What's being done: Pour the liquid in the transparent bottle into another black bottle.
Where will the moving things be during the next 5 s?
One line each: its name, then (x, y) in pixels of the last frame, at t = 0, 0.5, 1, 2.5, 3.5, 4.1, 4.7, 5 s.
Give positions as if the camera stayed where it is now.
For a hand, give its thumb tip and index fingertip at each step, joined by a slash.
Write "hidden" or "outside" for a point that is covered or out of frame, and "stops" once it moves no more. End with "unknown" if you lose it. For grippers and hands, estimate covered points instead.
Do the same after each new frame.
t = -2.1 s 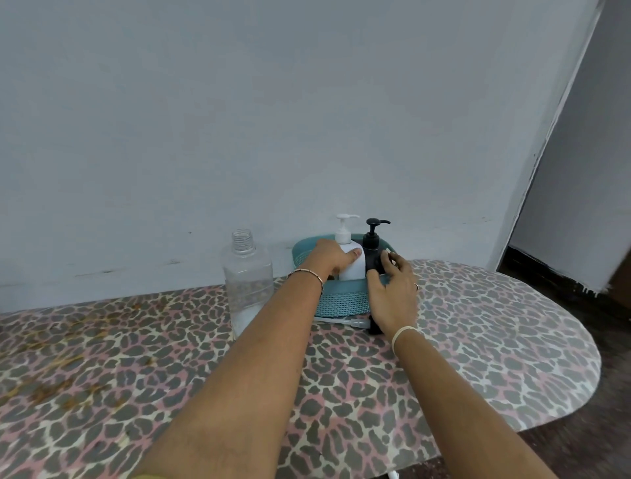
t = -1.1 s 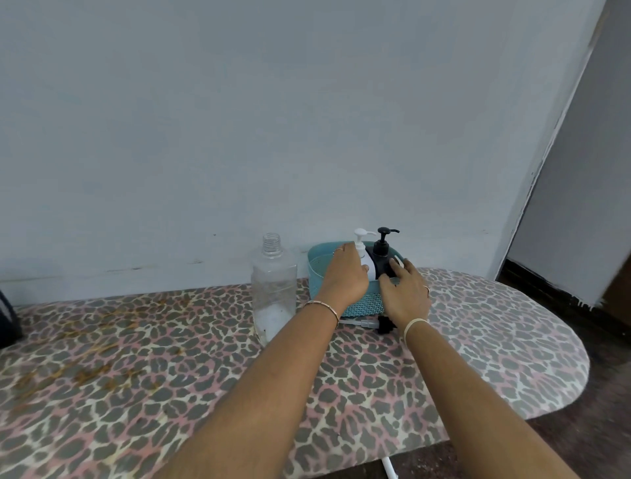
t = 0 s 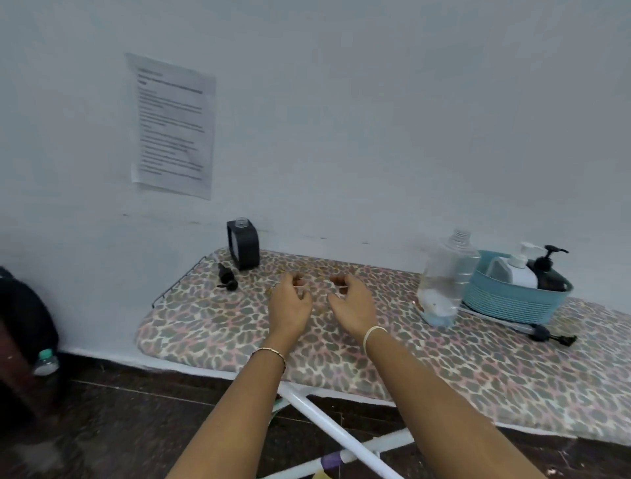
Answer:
square black bottle with clear window: (244, 245) (244, 241) (246, 245) (366, 290) stops
transparent plastic bottle: (447, 281) (447, 281) (447, 281) (447, 281) (447, 281) (438, 265) stops
left hand: (307, 290)/(300, 274) (252, 244)/(237, 236) (246, 235)/(236, 239) (386, 268)/(369, 255) stops
right hand: (329, 294)/(331, 277) (267, 258)/(276, 239) (246, 253)/(254, 244) (386, 283)/(387, 273) (429, 288)/(486, 271) (421, 278)/(445, 255) (440, 283)/(428, 239) (443, 281)/(426, 240)

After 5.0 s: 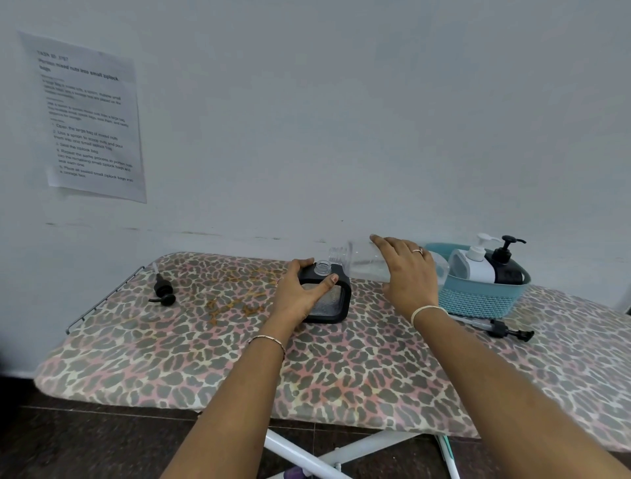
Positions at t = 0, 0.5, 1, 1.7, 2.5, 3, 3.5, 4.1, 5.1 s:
transparent plastic bottle: (386, 262) (388, 258) (388, 255) (387, 252) stops
right hand: (396, 281)/(376, 237) (399, 280)/(374, 237) (402, 274)/(374, 235) (405, 267)/(374, 233) stops

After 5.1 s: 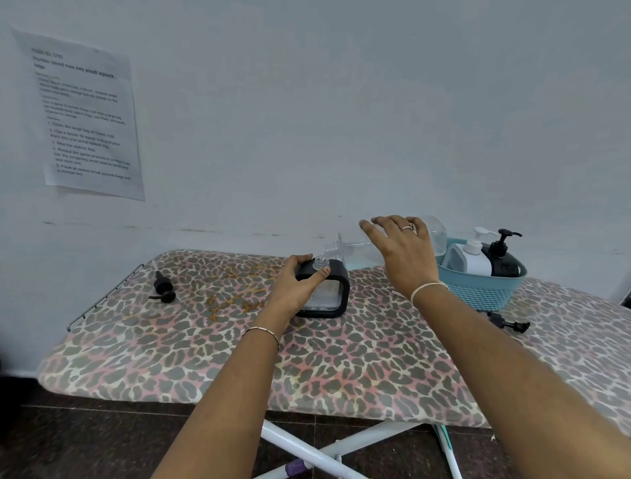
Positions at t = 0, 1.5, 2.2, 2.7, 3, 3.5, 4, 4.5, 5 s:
right hand: (403, 262)/(371, 228) (404, 259)/(371, 226) (403, 258)/(369, 224) (405, 255)/(369, 223) (405, 253)/(369, 223) stops

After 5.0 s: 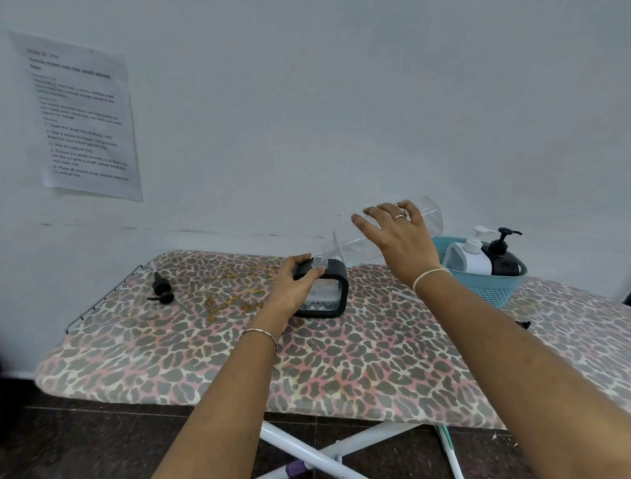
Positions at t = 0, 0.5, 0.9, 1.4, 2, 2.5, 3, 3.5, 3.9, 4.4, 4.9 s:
transparent plastic bottle: (380, 232) (380, 230) (379, 228) (376, 224) (374, 219) (371, 215) (366, 210) (358, 206) (357, 205) stops
right hand: (402, 248)/(365, 220) (402, 244)/(365, 219) (402, 238)/(364, 216) (396, 228)/(361, 214) (389, 225)/(354, 212) (381, 216)/(348, 208) (373, 213)/(341, 208) (354, 204)/(334, 206) (354, 204)/(333, 208) stops

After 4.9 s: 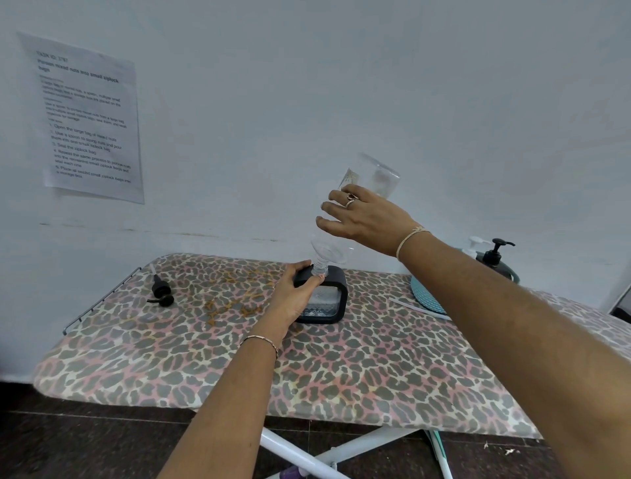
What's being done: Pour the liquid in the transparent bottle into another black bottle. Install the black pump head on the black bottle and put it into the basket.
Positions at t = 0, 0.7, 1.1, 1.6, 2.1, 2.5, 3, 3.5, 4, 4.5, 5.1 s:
transparent plastic bottle: (354, 211) (366, 260) (378, 272) (384, 277) stops
black pump head: (162, 291) (162, 291) (162, 291) (162, 291) (162, 291) (162, 291) (162, 291) (160, 286) (193, 276) (258, 246) (289, 229)
left hand: (324, 271)/(311, 261) (322, 272)/(312, 260) (323, 272)/(312, 260) (323, 273)/(311, 260) (324, 273)/(312, 259) (309, 287)/(282, 265) (187, 308)/(182, 294) (173, 303)/(172, 284) (201, 287)/(199, 268) (276, 247)/(257, 239) (306, 222)/(293, 230)
right hand: (354, 212)/(330, 215) (370, 277)/(367, 240) (360, 277)/(385, 264) (363, 279)/(393, 265) (360, 282)/(409, 257) (332, 284)/(379, 250) (285, 300)/(351, 277) (285, 302)/(346, 278) (285, 302)/(346, 279) (288, 305)/(346, 278) (311, 317)/(346, 276)

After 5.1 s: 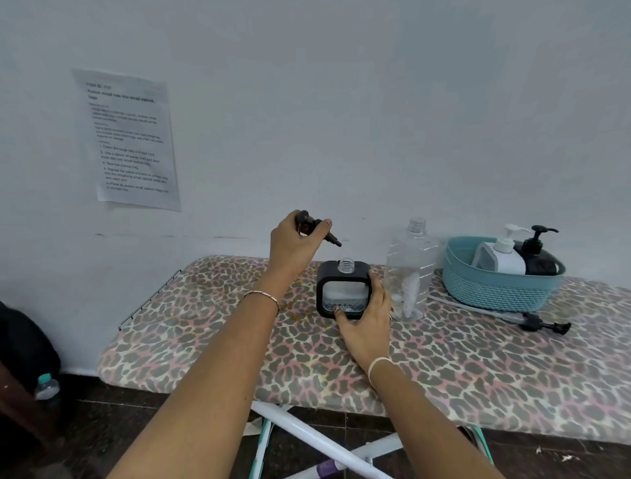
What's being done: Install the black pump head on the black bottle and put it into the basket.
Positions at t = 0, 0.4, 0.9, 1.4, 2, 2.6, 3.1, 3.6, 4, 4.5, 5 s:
black pump head: (313, 226) (317, 220) (324, 209) (344, 245) (347, 254) stops
left hand: (328, 218)/(316, 227) (334, 215)/(323, 216) (338, 196)/(333, 213) (363, 243)/(347, 256) (355, 260)/(343, 249) (345, 275)/(337, 255) stops
right hand: (339, 312)/(371, 271) (340, 312)/(372, 272) (340, 310)/(372, 271) (340, 310)/(372, 272) (341, 311)/(371, 272) (358, 273)/(366, 246) (362, 259)/(351, 250) (349, 261)/(343, 250) (344, 260)/(344, 253) (335, 258)/(340, 254) (335, 261)/(341, 256)

